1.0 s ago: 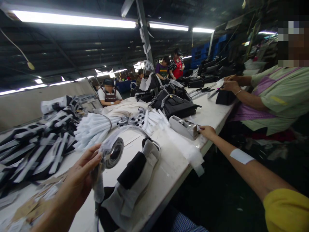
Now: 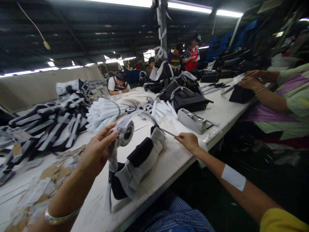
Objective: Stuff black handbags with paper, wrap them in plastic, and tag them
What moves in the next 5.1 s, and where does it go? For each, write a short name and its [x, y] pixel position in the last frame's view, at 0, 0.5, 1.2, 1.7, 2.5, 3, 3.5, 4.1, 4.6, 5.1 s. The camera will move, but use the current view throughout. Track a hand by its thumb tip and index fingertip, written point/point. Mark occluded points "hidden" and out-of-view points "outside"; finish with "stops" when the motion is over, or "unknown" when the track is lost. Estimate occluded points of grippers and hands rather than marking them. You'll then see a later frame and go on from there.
black handbag with wrapped strap: [138, 161] [137, 162] [134, 162] [143, 150] [134, 162] [129, 167] [139, 158] [142, 155] [132, 169] [124, 177]
brown and white cardboard strip: [169, 133] [172, 142] [172, 143] [178, 141] [167, 145] [134, 142] [131, 141] [125, 138] [119, 135] [131, 145]
right hand: [175, 137]/[177, 140] [174, 142]/[173, 145] [176, 147]/[176, 147] [179, 140]/[177, 142] [168, 144]/[167, 149] [140, 144]/[138, 146] [129, 138]/[125, 143] [127, 140]/[126, 139] [128, 141]/[126, 140] [141, 143]/[136, 143]

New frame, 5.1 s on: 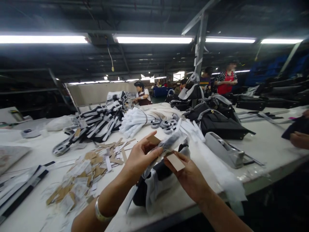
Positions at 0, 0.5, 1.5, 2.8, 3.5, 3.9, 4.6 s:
black handbag with wrapped strap: [157, 177] [158, 174] [170, 166] [174, 164] [170, 164] [169, 166] [159, 172]
brown and white cardboard strip: [165, 151] [163, 149] [166, 151] [161, 149] [156, 149] [156, 147] [160, 149]
small piece of clear tape: hidden hidden hidden hidden [240, 146] [245, 161] [164, 149]
left hand: [163, 147]/[156, 132] [164, 149]/[165, 140] [161, 156]/[162, 142] [164, 147]/[156, 141] [157, 148]/[151, 140] [157, 146]/[151, 139] [162, 150]/[158, 141]
right hand: [174, 152]/[168, 151] [166, 151]/[164, 147] [163, 153]/[165, 152] [231, 145]/[234, 152] [241, 146]/[243, 150] [241, 156]/[244, 163] [166, 150]/[165, 158]

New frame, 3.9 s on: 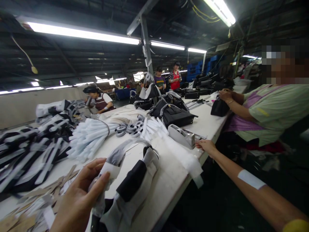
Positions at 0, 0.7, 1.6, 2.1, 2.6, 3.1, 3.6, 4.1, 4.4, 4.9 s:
black handbag with wrapped strap: [130, 188] [104, 220] [111, 214] [118, 215] [108, 224] [116, 200] [108, 200] [117, 199] [118, 198] [117, 206]
brown and white cardboard strip: [110, 171] [112, 175] [115, 173] [122, 176] [118, 177] [117, 157] [116, 175] [119, 182] [116, 185] hidden
small piece of clear tape: [196, 143] [117, 173] [121, 172] hidden hidden hidden hidden hidden hidden hidden
left hand: [108, 172]/[103, 162] [114, 176]/[110, 163] [111, 176]/[110, 165] [124, 180]/[119, 172] [128, 196]/[111, 167] [95, 218]/[91, 197] outside/[100, 207] outside outside outside
right hand: [193, 140]/[196, 144] [118, 175]/[122, 184] [124, 170]/[133, 183] [126, 175]/[133, 151] [119, 173]/[121, 158] [142, 177]/[144, 162] [136, 180]/[136, 162] [134, 186]/[129, 175] [136, 188]/[132, 178] [136, 201]/[132, 193]

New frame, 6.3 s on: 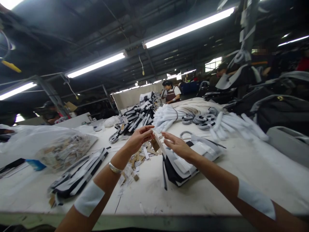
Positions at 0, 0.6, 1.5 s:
brown and white hang tags on a string: [157, 143] [170, 153] [193, 151]
right hand: [163, 141]/[160, 133] [185, 151]/[182, 141] [198, 150]/[191, 134]

